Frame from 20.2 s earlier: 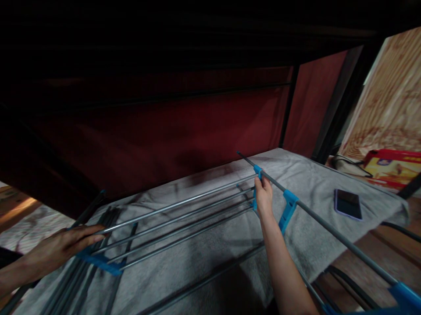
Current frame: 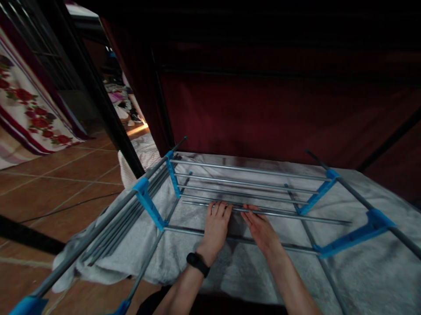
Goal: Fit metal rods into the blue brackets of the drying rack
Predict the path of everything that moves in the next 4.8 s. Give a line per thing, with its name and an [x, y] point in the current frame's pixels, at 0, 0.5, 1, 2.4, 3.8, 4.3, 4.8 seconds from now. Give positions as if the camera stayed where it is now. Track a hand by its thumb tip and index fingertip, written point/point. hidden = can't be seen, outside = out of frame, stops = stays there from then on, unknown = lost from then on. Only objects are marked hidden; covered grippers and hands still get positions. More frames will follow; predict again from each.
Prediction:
silver metal rod: [253, 211] [255, 209] [263, 196] [275, 149] [234, 210] stops
left hand: [224, 215]/[232, 206] [220, 212]/[225, 205] [218, 208]/[221, 201] [247, 210]/[250, 204] [182, 204]/[183, 202] [181, 203]/[169, 199] [176, 206]/[179, 200]
right hand: [250, 212]/[251, 209] [243, 209]/[240, 206] [235, 210]/[234, 204] [240, 217]/[239, 207] [291, 216]/[302, 208] [302, 216]/[314, 213] [287, 216]/[291, 214]

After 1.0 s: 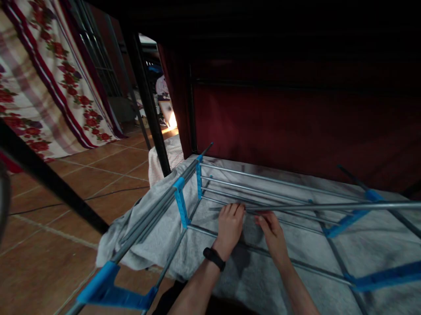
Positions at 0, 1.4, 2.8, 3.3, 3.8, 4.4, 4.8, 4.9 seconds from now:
silver metal rod: [289, 208] [304, 162] [252, 218] [249, 218] [245, 220] [236, 219] stops
left hand: [242, 213]/[245, 207] [274, 220]/[277, 214] [205, 204]/[207, 203] [205, 204]/[194, 198] [199, 205]/[202, 200] [225, 211]/[227, 208] [235, 216]/[237, 215] [239, 217]/[241, 218]
right hand: [260, 218]/[258, 212] [263, 226]/[263, 216] [319, 235]/[333, 228] [333, 236]/[348, 235] [315, 234]/[320, 232] [294, 227]/[300, 229] [290, 231]/[291, 231] [292, 231]/[293, 231]

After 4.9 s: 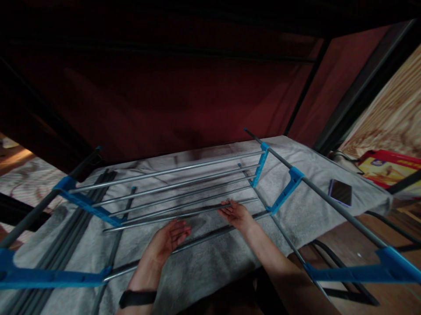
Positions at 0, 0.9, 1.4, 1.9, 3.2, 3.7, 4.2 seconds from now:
silver metal rod: [191, 214] [186, 227] [200, 229] stops
left hand: [177, 223]/[179, 221] [199, 224]/[199, 218] [207, 200]/[210, 196] [208, 198]/[211, 197] [209, 204]/[209, 199] [200, 205]/[197, 206] [200, 204]/[197, 206]
right hand: [229, 202]/[229, 203] [248, 189]/[250, 184] [253, 188]/[252, 177] [254, 190]/[254, 181] unknown

